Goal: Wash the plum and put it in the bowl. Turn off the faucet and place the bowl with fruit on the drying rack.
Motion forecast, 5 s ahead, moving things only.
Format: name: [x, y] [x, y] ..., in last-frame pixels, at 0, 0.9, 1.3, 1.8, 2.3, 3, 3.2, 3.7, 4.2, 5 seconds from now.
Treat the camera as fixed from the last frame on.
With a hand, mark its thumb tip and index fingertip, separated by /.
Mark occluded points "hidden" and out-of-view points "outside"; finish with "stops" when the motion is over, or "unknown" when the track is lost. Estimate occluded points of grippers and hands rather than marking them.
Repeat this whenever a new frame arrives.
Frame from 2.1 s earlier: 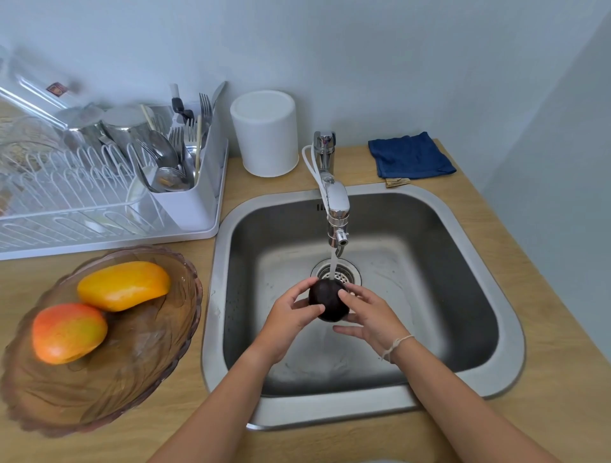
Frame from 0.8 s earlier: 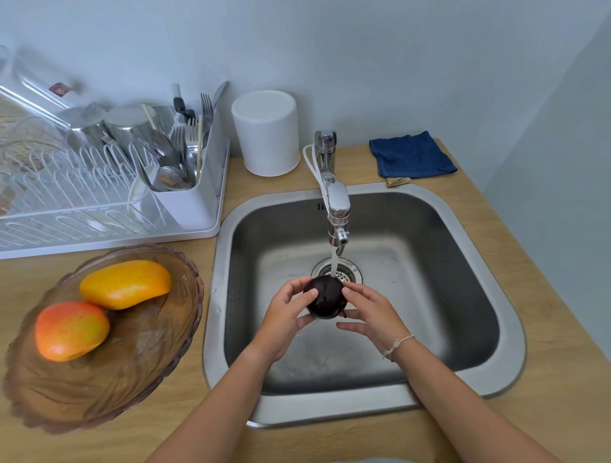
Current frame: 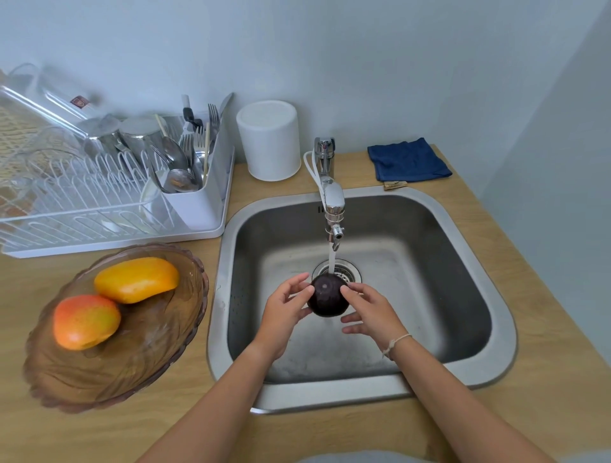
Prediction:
dark purple plum: [328, 295] [327, 301] [326, 308] [298, 310] [187, 296] [140, 323] [140, 321] [153, 310] stops
left hand: [311, 289]/[311, 276] [316, 311]/[314, 285] [315, 319]/[313, 292] [276, 320]/[270, 289] [47, 353]/[21, 330] [54, 383]/[27, 355] [52, 383]/[24, 355] [18, 356]/outside [235, 241]/[226, 203] [336, 210]/[340, 192]
right hand: [341, 287]/[340, 285] [337, 312]/[342, 283] [332, 315]/[337, 286] [303, 322]/[309, 294] [191, 311]/[195, 277] [125, 341]/[128, 297] [126, 338]/[129, 295] [171, 309]/[176, 273] [369, 259]/[368, 250] [326, 155]/[323, 131]

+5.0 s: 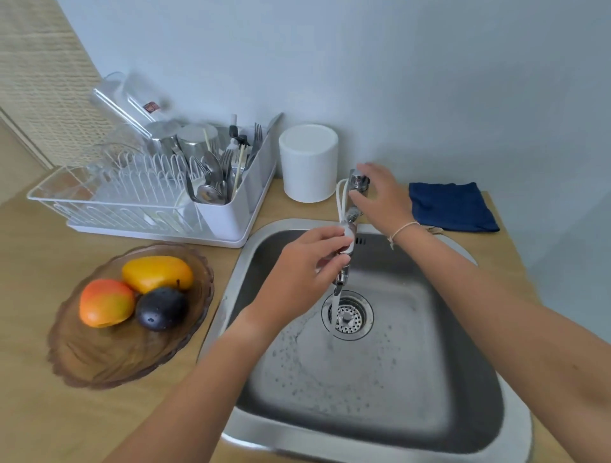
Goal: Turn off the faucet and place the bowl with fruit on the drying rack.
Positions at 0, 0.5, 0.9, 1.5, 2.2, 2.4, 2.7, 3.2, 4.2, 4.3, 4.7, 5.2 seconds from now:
dark purple plum: [161, 308] [161, 308] [161, 308] [161, 308] [161, 308] [161, 308] [161, 309] [127, 294] [115, 163] [125, 164] [142, 172] [149, 179]
brown glass fruit bowl: [132, 314] [132, 314] [132, 314] [132, 314] [130, 315] [132, 314] [135, 314] [101, 302] [85, 155] [96, 158] [119, 159] [128, 163]
left hand: [343, 256]/[352, 237] [344, 255]/[352, 235] [344, 255]/[350, 235] [218, 277]/[222, 252] [65, 321]/[55, 294] [69, 325]/[61, 296] [69, 327]/[63, 298] [20, 318]/[12, 289] [34, 157]/[25, 142] [45, 158]/[45, 141] [64, 158]/[71, 146] [74, 164]/[67, 148]
right hand: [353, 191]/[356, 166] [348, 191]/[348, 171] [356, 199]/[347, 184] [312, 286]/[309, 273] [184, 303]/[208, 276] [187, 307]/[212, 277] [191, 307]/[211, 275] [164, 286]/[182, 250] [147, 156]/[170, 133] [153, 158]/[174, 134] [175, 165]/[194, 143] [189, 172]/[207, 153]

